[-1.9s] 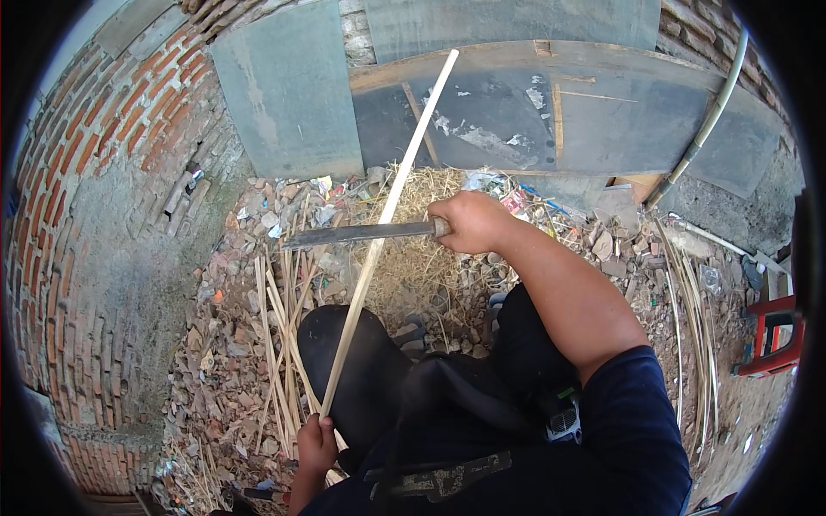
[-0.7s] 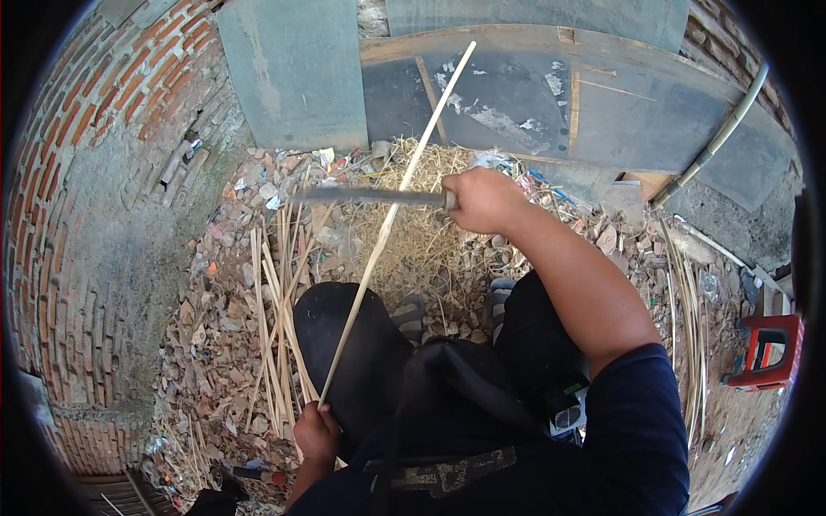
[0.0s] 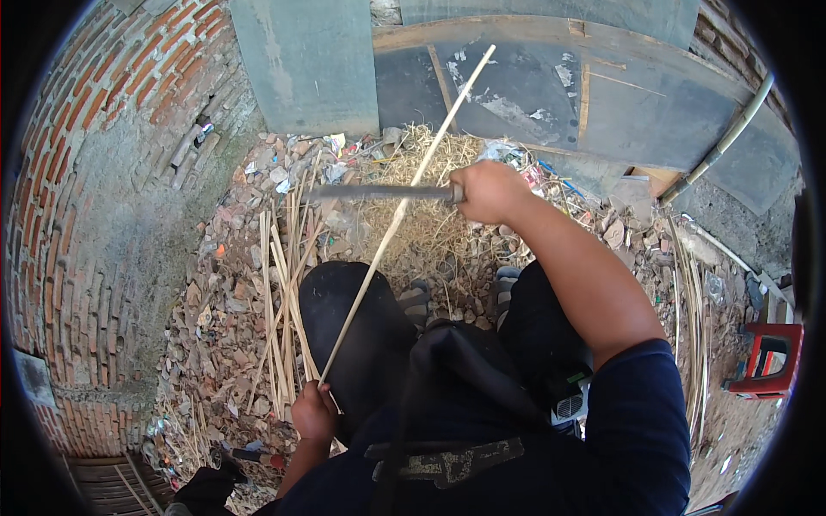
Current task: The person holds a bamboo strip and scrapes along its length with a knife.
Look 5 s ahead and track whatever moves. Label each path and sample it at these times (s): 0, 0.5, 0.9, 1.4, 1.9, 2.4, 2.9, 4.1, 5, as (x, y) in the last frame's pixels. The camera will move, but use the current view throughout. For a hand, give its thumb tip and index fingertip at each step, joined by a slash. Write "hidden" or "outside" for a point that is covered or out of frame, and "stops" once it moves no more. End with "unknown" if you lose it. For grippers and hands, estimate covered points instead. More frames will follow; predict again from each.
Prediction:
long pale bamboo strip: (396, 222) (417, 233) (404, 218) (411, 218) (412, 209) (420, 206) (411, 211) stops
long knife with wooden handle: (395, 192) (461, 129) (449, 126) (472, 102) (483, 77) (474, 79) (398, 172) (406, 178) (392, 194)
left hand: (324, 385)/(319, 390) (323, 379)/(316, 383) (323, 377)/(318, 384) (322, 377)/(316, 381) (317, 382)/(319, 394) (336, 367)/(315, 357) (335, 368)/(326, 373) stops
right hand: (468, 209)/(465, 200) (505, 169)/(503, 161) (498, 167)/(496, 159) (509, 158)/(510, 145) (469, 149)/(473, 145) (462, 154)/(463, 151) (459, 199)/(469, 187) (471, 201)/(468, 192) (464, 206)/(461, 196)

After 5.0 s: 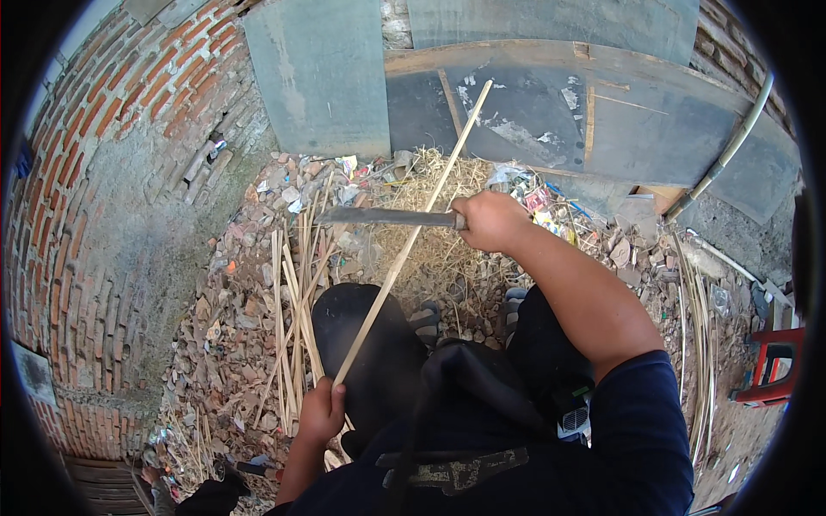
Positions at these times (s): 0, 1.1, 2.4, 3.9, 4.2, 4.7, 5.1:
long knife with wooden handle: (401, 217) (438, 168) (437, 175) (446, 168) (388, 259) (396, 247) (388, 255)
right hand: (472, 228)/(469, 218) (490, 207)/(487, 200) (489, 206)/(486, 198) (485, 199)/(484, 194) (462, 235)/(456, 228) (465, 237)/(461, 234) (461, 248)/(456, 240)

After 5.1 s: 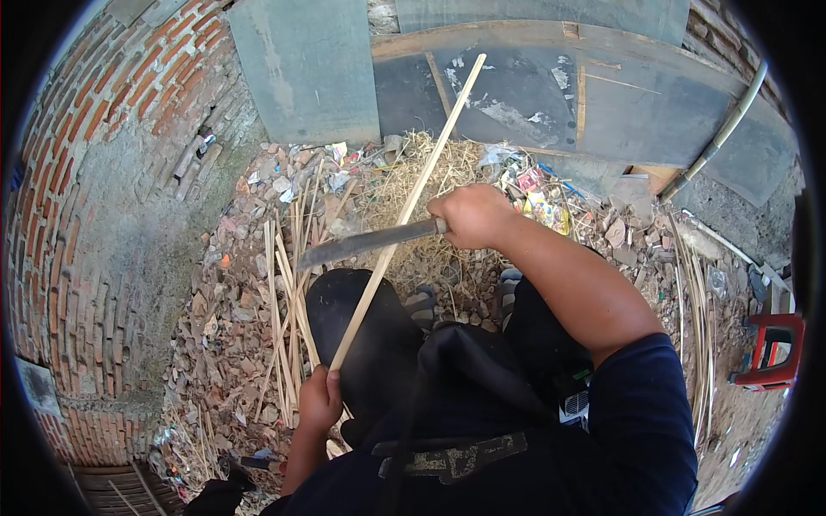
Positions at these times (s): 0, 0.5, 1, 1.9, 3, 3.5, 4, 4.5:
long knife with wooden handle: (383, 237) (392, 219) (403, 170) (404, 170) (403, 177) (384, 224) (414, 165) (414, 170)
right hand: (457, 228)/(451, 220) (465, 211)/(458, 204) (473, 195)/(474, 185) (469, 196)/(474, 183) (470, 198)/(471, 187) (457, 220)/(451, 207) (477, 201)/(474, 194) (478, 195)/(476, 186)

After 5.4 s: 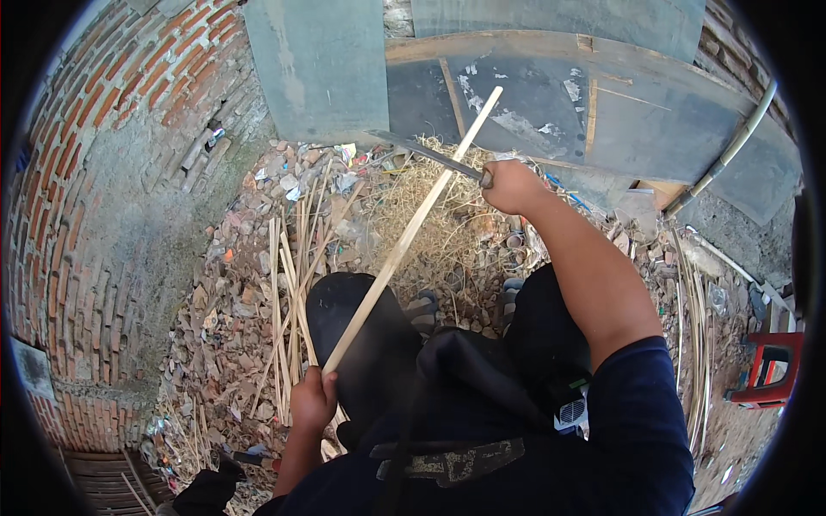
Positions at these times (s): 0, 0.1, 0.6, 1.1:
long knife with wooden handle: (439, 157) (402, 204) (401, 206) (410, 195)
right hand: (488, 193)/(486, 187) (474, 211)/(470, 202) (474, 208)/(470, 196) (483, 194)/(480, 186)

